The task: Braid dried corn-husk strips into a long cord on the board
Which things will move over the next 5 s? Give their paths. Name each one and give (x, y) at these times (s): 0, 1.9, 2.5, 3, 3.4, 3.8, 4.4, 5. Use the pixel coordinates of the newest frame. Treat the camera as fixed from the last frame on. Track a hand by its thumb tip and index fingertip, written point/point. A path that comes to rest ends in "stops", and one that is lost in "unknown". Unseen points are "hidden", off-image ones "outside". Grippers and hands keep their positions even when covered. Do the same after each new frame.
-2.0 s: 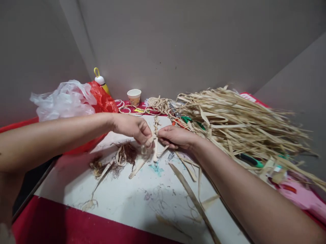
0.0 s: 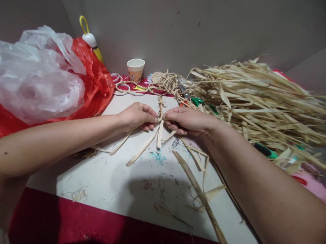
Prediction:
pale husk strip with thin tail: (120, 144) hidden hidden (127, 137) (122, 137) (124, 138) stops
right hand: (163, 120)/(170, 124) (158, 119)/(163, 122) (160, 121)/(169, 121) (159, 120)/(165, 123) (162, 124)/(171, 127) (163, 126)/(173, 130) (166, 122)/(175, 129) (161, 126)/(162, 133)

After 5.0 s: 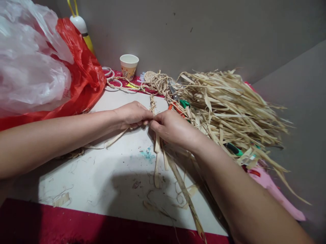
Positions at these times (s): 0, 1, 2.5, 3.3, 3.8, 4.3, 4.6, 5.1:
left hand: (154, 121)/(148, 122) (153, 120)/(152, 120) (137, 147)/(139, 149) (154, 122)/(152, 127) (154, 123)/(153, 127) (153, 122)/(151, 125) (153, 120)/(149, 122) (151, 117)/(150, 117)
right hand: (152, 125)/(153, 133) (151, 114)/(154, 123) (149, 121)/(149, 123) (152, 122)/(158, 124) (152, 126)/(159, 129) (156, 124)/(164, 130) (153, 130)/(155, 139) (163, 113)/(171, 129)

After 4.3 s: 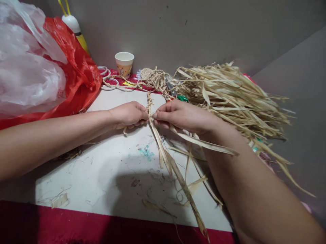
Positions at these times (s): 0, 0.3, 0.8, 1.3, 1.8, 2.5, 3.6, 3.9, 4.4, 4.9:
left hand: (150, 119)/(148, 122) (149, 118)/(146, 119) (147, 114)/(146, 114) (147, 116)/(147, 117) (144, 119)/(142, 124) (142, 120)/(138, 123) (141, 113)/(143, 117) (145, 118)/(149, 121) (148, 120)/(145, 124) (147, 121)/(145, 124)
right hand: (153, 121)/(161, 127) (150, 128)/(152, 136) (158, 109)/(167, 125) (145, 112)/(150, 123) (145, 118)/(151, 122) (143, 114)/(154, 116) (146, 114)/(148, 116) (147, 116)/(151, 120) (147, 122)/(151, 128) (151, 127)/(157, 130)

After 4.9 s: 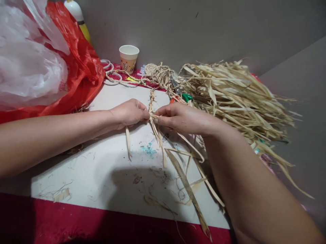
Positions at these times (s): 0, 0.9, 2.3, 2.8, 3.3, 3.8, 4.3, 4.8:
left hand: (151, 118)/(148, 121) (149, 117)/(146, 116) (146, 117)/(141, 124) (136, 129)/(140, 126) (141, 107)/(140, 112) (145, 116)/(145, 123) (148, 118)/(147, 124) (148, 119)/(145, 124)
right hand: (154, 124)/(160, 128) (145, 138)/(156, 147) (147, 117)/(151, 121) (145, 116)/(157, 120) (147, 116)/(148, 120) (148, 120)/(148, 124) (146, 125)/(153, 128) (153, 124)/(155, 126)

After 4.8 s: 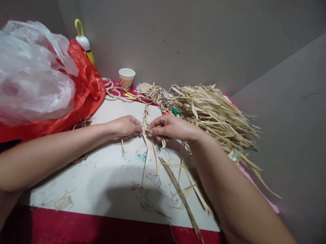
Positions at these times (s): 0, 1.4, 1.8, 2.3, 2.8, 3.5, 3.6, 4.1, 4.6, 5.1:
long brownish husk strip: (180, 193) (180, 193) (180, 193) (180, 193) (180, 193) (206, 158) (205, 163) (195, 161) stops
short narrow husk strip: hidden (183, 158) (254, 137) (192, 179) hidden hidden hidden hidden hidden hidden
wide cream husk strip: hidden hidden hidden hidden hidden hidden hidden hidden (226, 100) (240, 101)
right hand: (149, 135)/(151, 137) (194, 156)/(181, 153) (243, 137)/(239, 137) (179, 154)/(181, 160) (189, 154)/(190, 158) (209, 163)/(208, 160) (209, 156)/(205, 154) (247, 110)/(240, 108) (231, 100)/(230, 98) (259, 81)/(247, 83)

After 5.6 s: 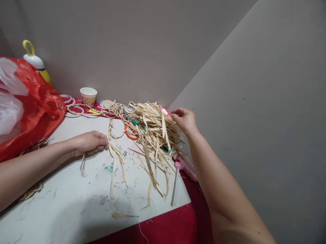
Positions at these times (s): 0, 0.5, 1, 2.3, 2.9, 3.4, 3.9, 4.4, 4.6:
wide cream husk strip: (165, 130) (166, 131) (166, 131) (165, 129) (167, 131) (160, 130) (164, 124) stops
right hand: (171, 116)/(170, 115) (162, 116)/(164, 116) (164, 119)/(166, 117) (163, 114)/(169, 114) (167, 110)/(172, 112) (163, 115)/(165, 113) (170, 107)/(175, 110) (173, 105)/(178, 107) (173, 105)/(179, 107)

